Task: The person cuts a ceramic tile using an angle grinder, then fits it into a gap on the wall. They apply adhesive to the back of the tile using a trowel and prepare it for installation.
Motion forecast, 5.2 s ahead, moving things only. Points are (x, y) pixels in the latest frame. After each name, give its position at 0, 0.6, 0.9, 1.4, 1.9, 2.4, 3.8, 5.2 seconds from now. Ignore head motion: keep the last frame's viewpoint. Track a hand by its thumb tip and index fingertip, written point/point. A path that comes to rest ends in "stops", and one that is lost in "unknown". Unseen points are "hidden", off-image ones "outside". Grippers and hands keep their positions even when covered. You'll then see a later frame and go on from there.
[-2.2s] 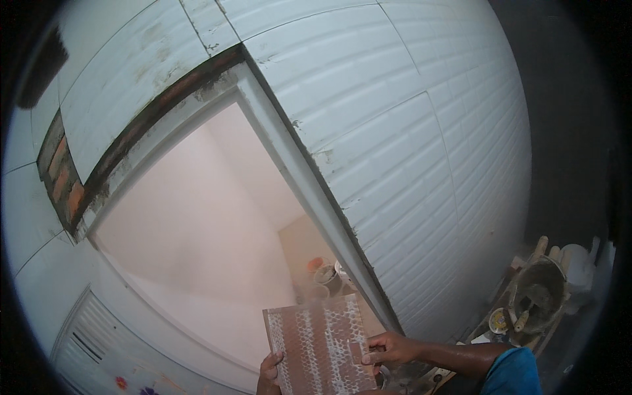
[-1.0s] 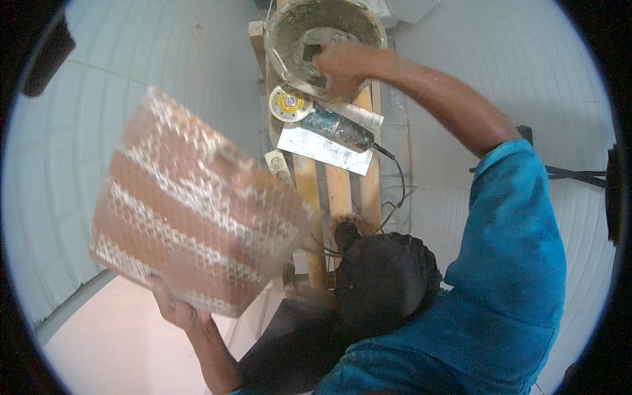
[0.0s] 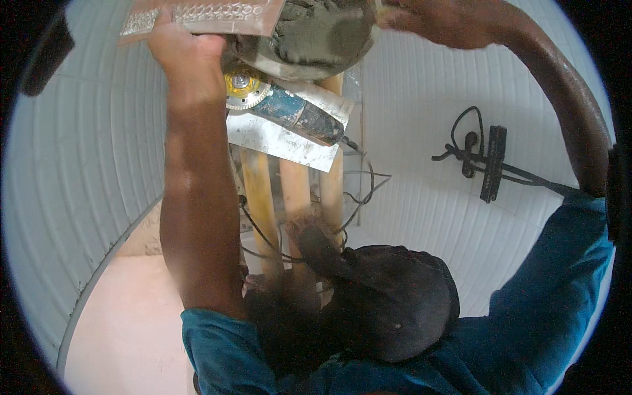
terracotta-backed ceramic tile: (205, 10) (209, 8) (193, 7) (220, 13) (220, 15) (217, 2) (151, 51) (263, 167)
wooden-handled trowel: (363, 12) (324, 6) (295, 28) (314, 40) (333, 50) (322, 46) (407, 43) (369, 75)
left hand: (162, 11)/outside outside outside outside (191, 7)/outside (181, 6)/outside (93, 124)/(105, 88) (140, 211)/(159, 183)
right hand: (401, 20)/(415, 25) (377, 21)/(380, 17) (356, 41)/(364, 34) (357, 55)/(344, 39) (361, 67)/(360, 52) (339, 54)/(344, 59) (464, 96)/(448, 84) (427, 84)/(432, 76)

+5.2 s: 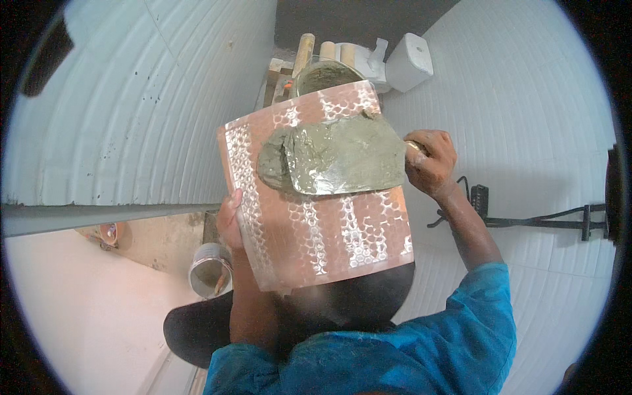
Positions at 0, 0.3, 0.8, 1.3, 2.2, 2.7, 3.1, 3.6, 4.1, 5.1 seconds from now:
terracotta-backed ceramic tile: (316, 188) (310, 187) (316, 186) (312, 188) (306, 160) (300, 156) (292, 155) (290, 147) (294, 148) (307, 215)
wooden-handled trowel: (373, 151) (374, 150) (393, 146) (463, 119) (434, 146) (369, 123) (335, 117) (334, 164) (351, 180) (418, 157)
left hand: (236, 191)/(255, 181) (234, 200)/(250, 184) (240, 203)/(258, 184) (239, 205)/(255, 184) (244, 188)/(262, 160) (249, 180)/(260, 162) (260, 183)/(267, 164) (220, 156)/(249, 137) (230, 154)/(249, 142) (268, 197)/(280, 202)
right hand: (403, 155)/(402, 149) (404, 148)/(399, 142) (426, 145)/(418, 136) (481, 175)/(476, 157) (480, 193)/(485, 171) (411, 155)/(420, 141) (399, 150)/(389, 185) (382, 180)/(393, 183) (407, 187)/(412, 204) (425, 188)/(424, 187)

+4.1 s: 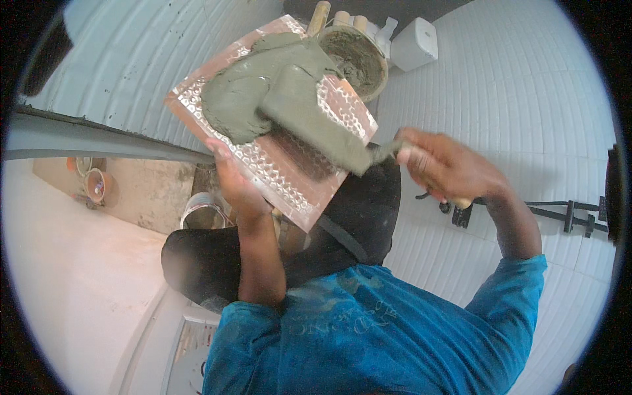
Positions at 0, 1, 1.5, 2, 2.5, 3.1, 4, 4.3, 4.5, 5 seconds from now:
terracotta-backed ceramic tile: (275, 118) (291, 169) (295, 175) (302, 169) stops
wooden-handled trowel: (341, 146) (401, 97) (380, 62) (359, 56) (341, 62) (350, 69) (355, 98) (372, 85) (379, 80) (385, 90)
bucket of mortar: (352, 63) (352, 63) (352, 63) (352, 63) (352, 68) (366, 67) (372, 78) (375, 84) stops
left hand: (207, 143)/(223, 118) (252, 158)/(263, 157) (258, 173)/(267, 175) (254, 146)/(251, 153) (313, 51)/(313, 52) (338, 57)/(333, 45) (355, 67)/(350, 57) (358, 70)/(356, 60) (358, 68)/(353, 55) (358, 68)/(350, 54)
right hand: (402, 154)/(405, 164) (410, 128)/(408, 126) (398, 79)/(401, 71) (388, 48)/(387, 41) (359, 46)/(359, 40) (362, 86)/(368, 83) (364, 106)/(363, 109) (376, 103)/(379, 97) (384, 109)/(382, 102) (397, 107)/(395, 103)

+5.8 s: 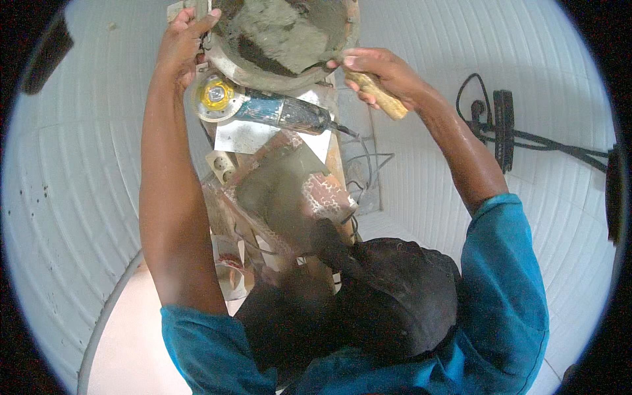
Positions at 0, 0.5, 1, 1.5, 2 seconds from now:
wooden-handled trowel: (306, 51) (362, 123) (330, 187) (338, 145) (336, 128)
bucket of mortar: (281, 32) (303, 88) stops
left hand: (220, 11)/(208, 12) (162, 136)/(161, 131) (243, 203)/(254, 197) (239, 210)/(248, 198) (233, 235)/(236, 213)
right hand: (343, 63)/(328, 70) (412, 160)/(404, 147) (377, 215)/(371, 200) (356, 186)/(354, 172) (345, 179)/(338, 160)

